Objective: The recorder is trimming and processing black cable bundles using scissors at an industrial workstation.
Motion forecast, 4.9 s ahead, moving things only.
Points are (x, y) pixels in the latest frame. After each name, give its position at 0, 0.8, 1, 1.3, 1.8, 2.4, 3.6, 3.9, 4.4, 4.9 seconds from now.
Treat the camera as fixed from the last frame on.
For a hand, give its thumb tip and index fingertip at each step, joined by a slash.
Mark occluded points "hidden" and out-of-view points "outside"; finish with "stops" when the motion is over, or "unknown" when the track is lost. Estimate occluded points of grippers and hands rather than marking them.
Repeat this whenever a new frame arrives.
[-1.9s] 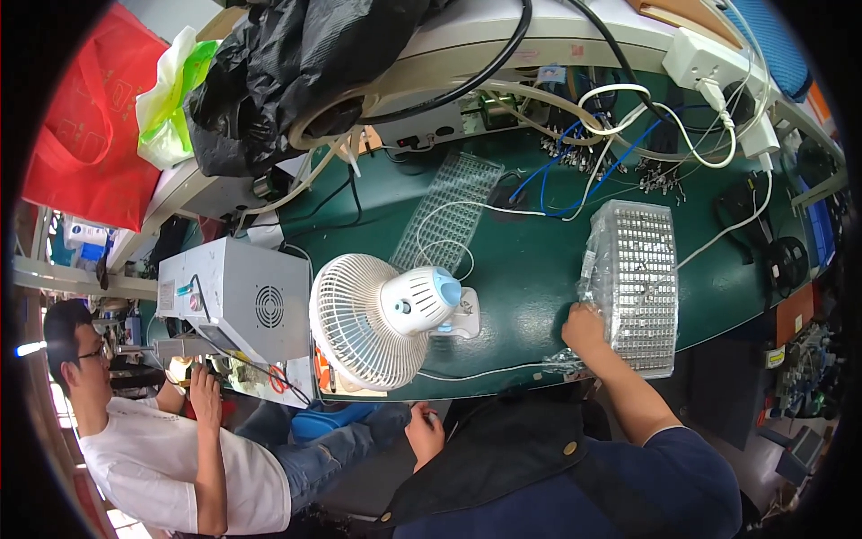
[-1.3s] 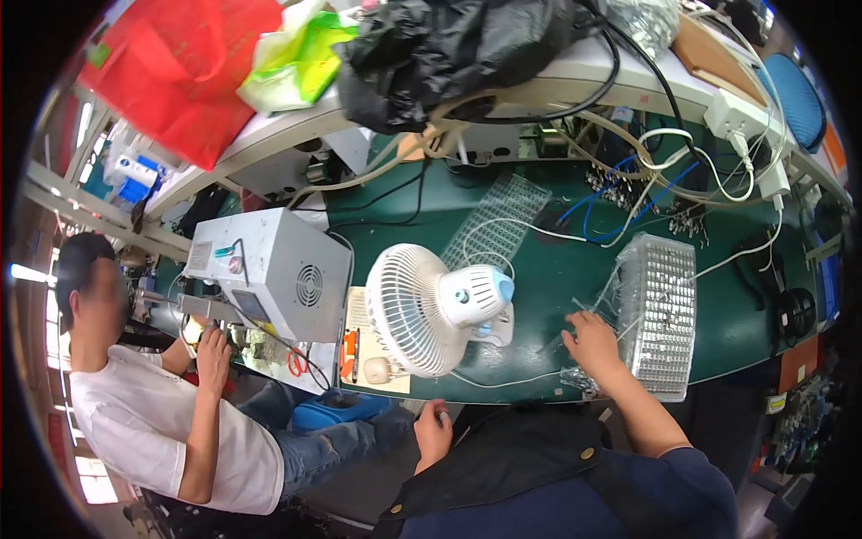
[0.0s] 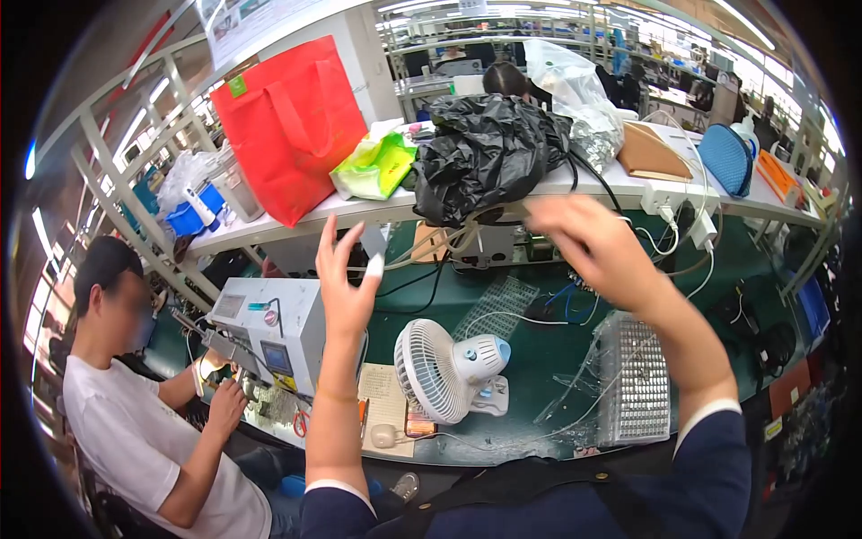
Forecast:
stack of plastic-wrapped trays of metal parts: (633, 379) (633, 379) (633, 379) (633, 379) (619, 386) (617, 390) (737, 378) (743, 360) (752, 345) (754, 329)
white tissue: hidden (356, 128) (727, 169) (694, 403) (680, 432) (616, 447) hidden hidden (764, 404) (643, 448)
green tissue pack: (377, 166) (395, 146) (387, 150) (421, 148) (421, 148) hidden hidden hidden hidden hidden
left hand: (374, 265)/(360, 228) (378, 184)/(373, 160) (341, 189)/(337, 164) (460, 343)/(465, 322) (579, 436)/(569, 433) (583, 409)/(588, 415) unknown
right hand: (557, 237)/(545, 229) outside (778, 219)/(779, 196) (730, 406)/(729, 403) (707, 420)/(707, 409) (639, 424)/(624, 425) (748, 410)/(736, 410) (759, 385)/(750, 384) (774, 387)/(773, 389) (687, 416)/(691, 406)

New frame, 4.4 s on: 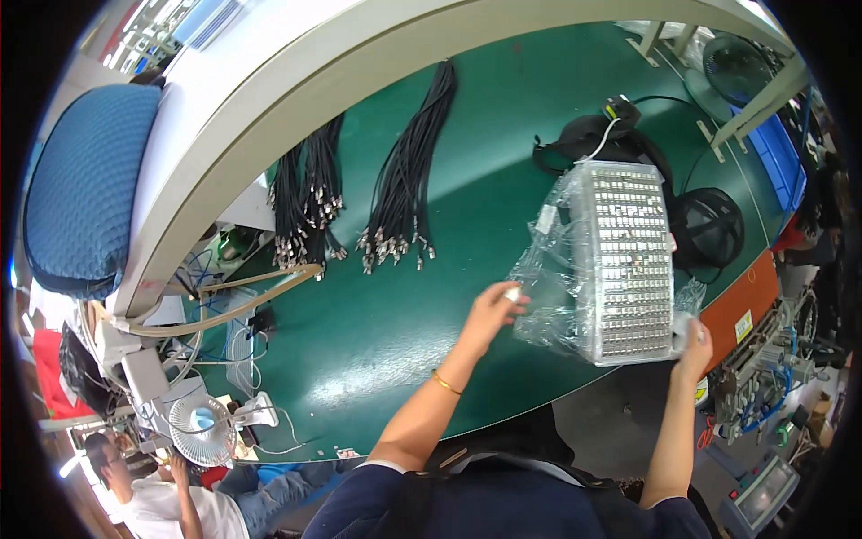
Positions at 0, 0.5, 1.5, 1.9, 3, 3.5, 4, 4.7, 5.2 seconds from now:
stack of plastic-wrapped trays of metal parts: (625, 263) (599, 250) stops
white tissue: (683, 330) (491, 387) (397, 391) (516, 190) (345, 240) (353, 242) (330, 250) (320, 242) (283, 247)
black cable bundle with metal connectors: (408, 175) (414, 161) (361, 228) (362, 204) stops
empty clear plastic tray: (242, 344) (242, 344) (242, 344) (242, 344) (242, 344) (242, 344) (242, 344) (242, 344) (255, 331)
small black strap-on device with gray pad: (261, 323) (261, 323) (261, 323) (267, 335) (286, 370) (281, 401) (280, 396) (273, 395) (273, 395)
left hand: (514, 292)/(518, 284) (420, 223)/(391, 199) (373, 201)/(347, 181) (347, 285)/(329, 270) (311, 357)/(299, 354) (318, 399)/(302, 390) (316, 391)/(297, 379) (283, 368)/(267, 361) (279, 324)/(267, 319)
right hand: (693, 321)/(693, 319) (472, 406)/(477, 393) (368, 399)/(359, 387) (492, 209)/(492, 197) (292, 280)/(290, 274) (306, 282)/(306, 273) (232, 310)/(233, 305) (224, 310)/(219, 303) (186, 311)/(183, 307)

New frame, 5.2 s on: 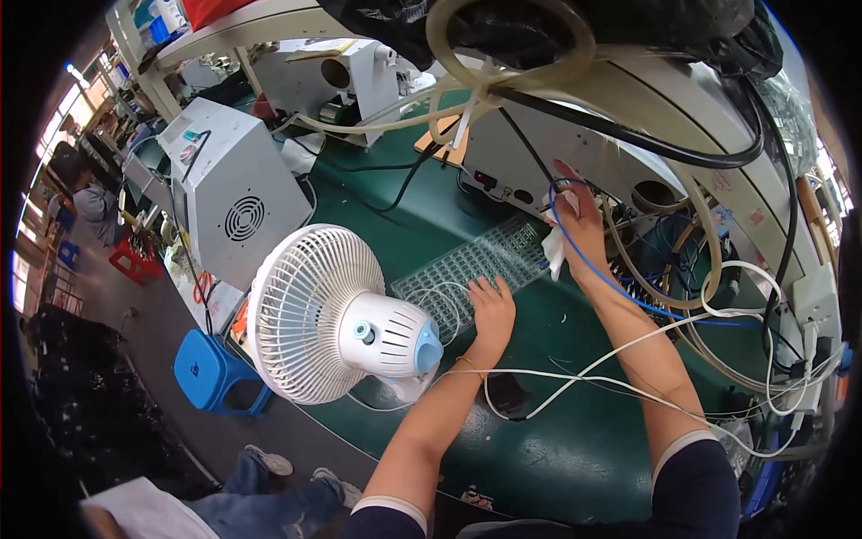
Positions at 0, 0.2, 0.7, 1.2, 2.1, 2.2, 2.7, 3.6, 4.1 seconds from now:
white tissue: (555, 245) (573, 276) (598, 326) (615, 363) (543, 376) (608, 353) (593, 310) (578, 248) (477, 354)
empty clear plastic tray: (471, 274) (482, 279) (523, 299) (505, 345) (496, 263) (496, 262) (489, 254) (482, 251) (471, 245)
small black strap-on device with gray pad: (506, 393) (506, 393) (506, 393) (512, 403) (509, 313) (508, 311) (502, 306) (490, 304) (483, 300)
left hand: (494, 298)/(492, 279) (505, 298)/(502, 286) (520, 338)/(536, 312) (480, 396)/(509, 374) (497, 313)/(499, 283) (494, 308)/(495, 280) (489, 303)/(484, 271) (484, 306)/(476, 275) (478, 293)/(467, 264)
right hand: (558, 191)/(553, 177) (576, 151)/(575, 140) (570, 127)/(574, 128) (610, 375)/(614, 358) (538, 395)/(545, 375) (601, 354)/(603, 348) (585, 318)/(578, 307) (575, 255)/(572, 241) (463, 365)/(451, 348)

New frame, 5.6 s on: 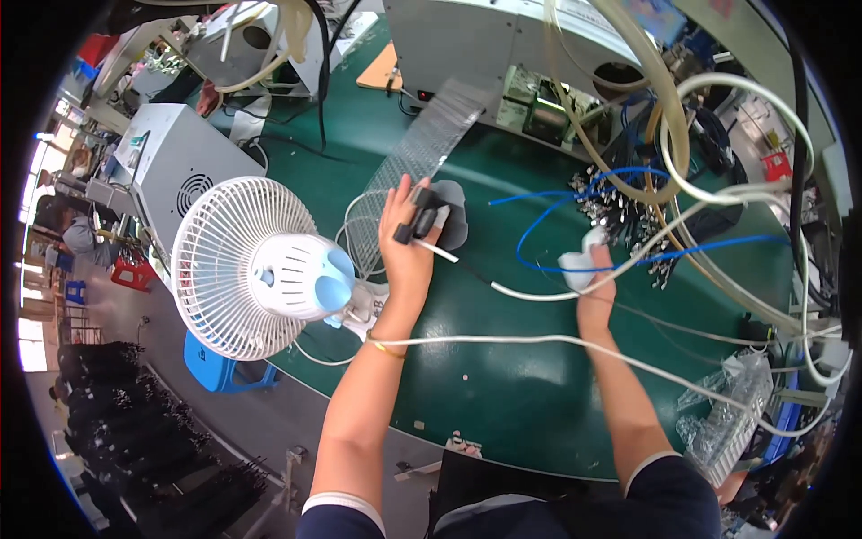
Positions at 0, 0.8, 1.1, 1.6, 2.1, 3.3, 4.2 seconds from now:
white tissue: (582, 261) (424, 255) (385, 463) (407, 456) (511, 404) (524, 297) (536, 378)
empty clear plastic tray: (415, 162) (386, 131) (405, 148) (460, 208) (527, 193) (513, 181) (513, 181)
small black strap-on device with gray pad: (435, 217) (394, 203) (408, 217) (490, 267) (528, 239) (529, 231) (529, 231)
white and blue clip fan: (265, 269) (265, 269) (265, 269) (265, 269) (265, 269) (265, 269) (301, 280)
left hand: (446, 216)/(432, 184) (403, 195)/(382, 169) (421, 209)/(402, 180) (475, 260)/(484, 228) (516, 242)/(530, 216) (392, 432)/(396, 416) (403, 329)/(398, 305)
right hand: (597, 260)/(588, 247) (450, 257)/(415, 250) (413, 410)/(403, 398) (440, 459)/(408, 465) (536, 403)/(513, 396) (533, 272)/(535, 265) (541, 377)/(553, 353)

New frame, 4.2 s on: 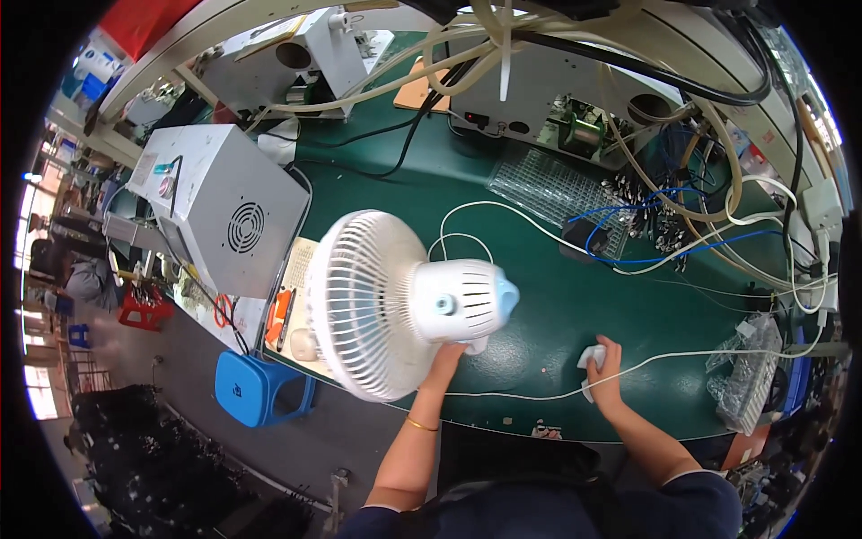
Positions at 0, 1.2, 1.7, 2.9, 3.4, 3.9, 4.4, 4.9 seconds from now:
white tissue: (590, 361) (510, 355) (460, 214) (379, 346) (445, 155) (328, 179) (383, 259) (407, 336)
white and blue clip fan: (404, 305) (592, 285) stops
smartphone in red case: hidden (362, 310) (349, 289) (339, 277) (341, 281) (331, 281) (318, 275) (354, 301)
white charging cable: (606, 379) (606, 379) (606, 379) (466, 333) (443, 333) (437, 337) (430, 333) (503, 395)
left hand: (474, 337)/(463, 316) (377, 374)/(385, 345) (360, 343)/(367, 314) (344, 312)/(320, 269) (354, 326)/(322, 282) (348, 325)/(314, 288) (335, 306)/(303, 276) (347, 312)/(324, 278)
right hand: (594, 360)/(601, 337) (493, 383)/(513, 353) (442, 238)/(463, 212) (392, 358)/(386, 340) (445, 173)/(449, 152) (342, 183)/(329, 169) (399, 278)/(381, 261) (424, 340)/(408, 331)

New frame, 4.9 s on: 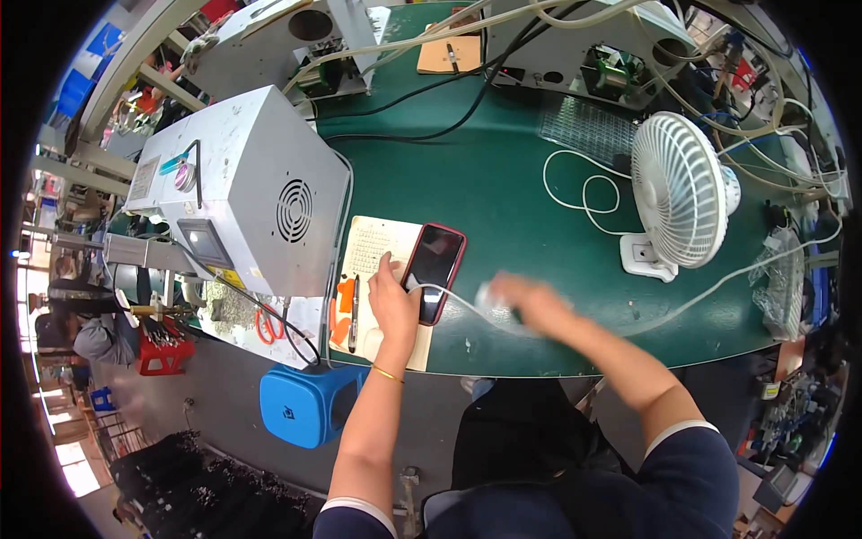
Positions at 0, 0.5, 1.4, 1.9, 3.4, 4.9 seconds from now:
white tissue: (493, 299) (571, 299) (485, 387) (437, 428) (466, 238) (466, 238)
white and blue clip fan: (681, 191) (681, 191) (681, 191) (681, 191) (681, 191) (660, 182)
smartphone in red case: (434, 272) (439, 263) (382, 254) (380, 255) (416, 246) (467, 254)
white charging cable: (613, 331) (640, 316) (607, 284) (581, 255) (673, 283) (673, 283)
left hand: (421, 289)/(390, 256) (453, 305)/(420, 262) (386, 281)/(354, 259) (392, 276)/(353, 258) (440, 300)/(411, 258) (665, 249)/(624, 171)
right hand: (514, 299)/(496, 292) (593, 318)/(577, 301) (458, 303)/(451, 285) (442, 372)/(430, 360) (503, 297)/(486, 277) (607, 233)/(638, 227)

